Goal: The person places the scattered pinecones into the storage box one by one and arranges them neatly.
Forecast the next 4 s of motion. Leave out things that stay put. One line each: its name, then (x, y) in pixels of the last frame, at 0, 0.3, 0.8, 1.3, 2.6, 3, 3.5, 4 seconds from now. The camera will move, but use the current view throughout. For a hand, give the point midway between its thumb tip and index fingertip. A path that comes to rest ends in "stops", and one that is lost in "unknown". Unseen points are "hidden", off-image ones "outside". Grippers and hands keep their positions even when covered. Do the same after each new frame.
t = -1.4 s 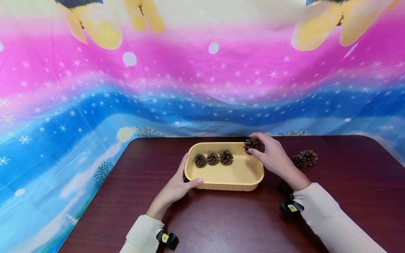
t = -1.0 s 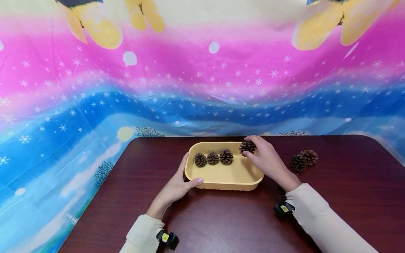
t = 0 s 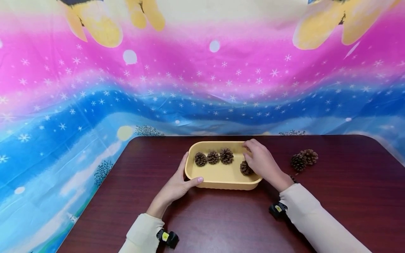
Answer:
brown pinecone: (246, 168) (246, 168) (246, 168) (247, 167) (246, 161) (244, 156) stops
right hand: (245, 151) (245, 152) (246, 159) (246, 165) (246, 160) (243, 155) stops

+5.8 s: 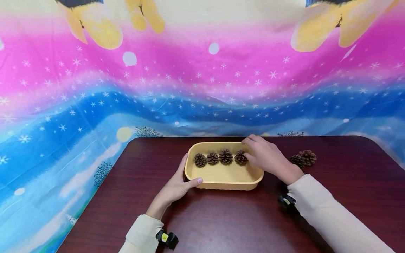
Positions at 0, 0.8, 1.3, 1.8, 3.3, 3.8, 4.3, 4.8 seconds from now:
reddish-brown pinecone: (308, 157) (308, 157) hidden hidden (308, 156) (308, 155) (308, 149) (297, 140)
right hand: (246, 149) (266, 144) (275, 144) (288, 145) (308, 155) (308, 156) (309, 148) (298, 140)

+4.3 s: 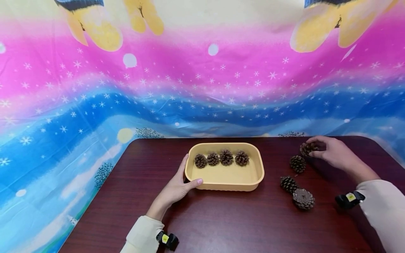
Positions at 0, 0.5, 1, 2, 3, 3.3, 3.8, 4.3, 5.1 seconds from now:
reddish-brown pinecone: (309, 149) (298, 141) (270, 143) (219, 161) (203, 172) (202, 173) (200, 174) stops
right hand: (309, 148) (298, 140) (271, 142) (217, 163) (203, 173) stops

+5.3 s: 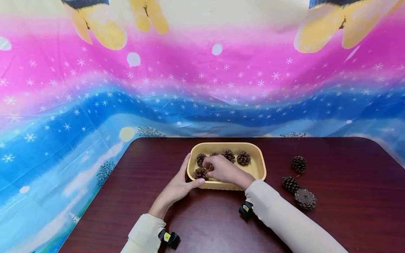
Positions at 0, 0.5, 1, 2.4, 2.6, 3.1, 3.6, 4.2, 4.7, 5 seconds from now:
dark round pinecone: (299, 164) (299, 164) (299, 164) (299, 164) (299, 164) (300, 165) (300, 162) (299, 159) stops
right hand: (207, 174) (211, 171) (228, 165) (293, 158) (297, 161) (300, 164) (300, 165) (300, 161) (300, 158) (299, 155)

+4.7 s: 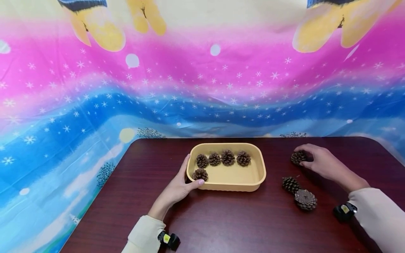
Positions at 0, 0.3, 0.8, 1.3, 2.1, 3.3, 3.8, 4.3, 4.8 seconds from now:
dark round pinecone: (299, 157) (299, 156) (295, 151) (287, 150) (267, 152) (221, 166) (216, 171) stops
right hand: (300, 158) (299, 155) (295, 151) (287, 150) (268, 152) (221, 167) (216, 170) stops

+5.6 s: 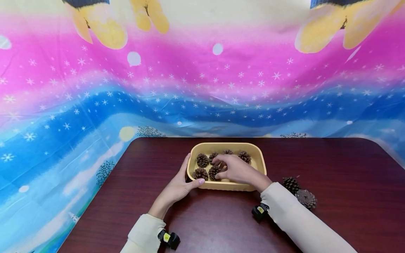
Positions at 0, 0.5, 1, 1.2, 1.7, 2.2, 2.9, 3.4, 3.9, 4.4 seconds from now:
dark oval pinecone: (291, 185) (291, 185) (291, 185) (291, 185) (291, 185) (291, 185) (291, 185) (292, 183) (295, 179) (295, 177)
right hand: (216, 171) (222, 166) (232, 163) (237, 162) (256, 160) (277, 165) (291, 178) stops

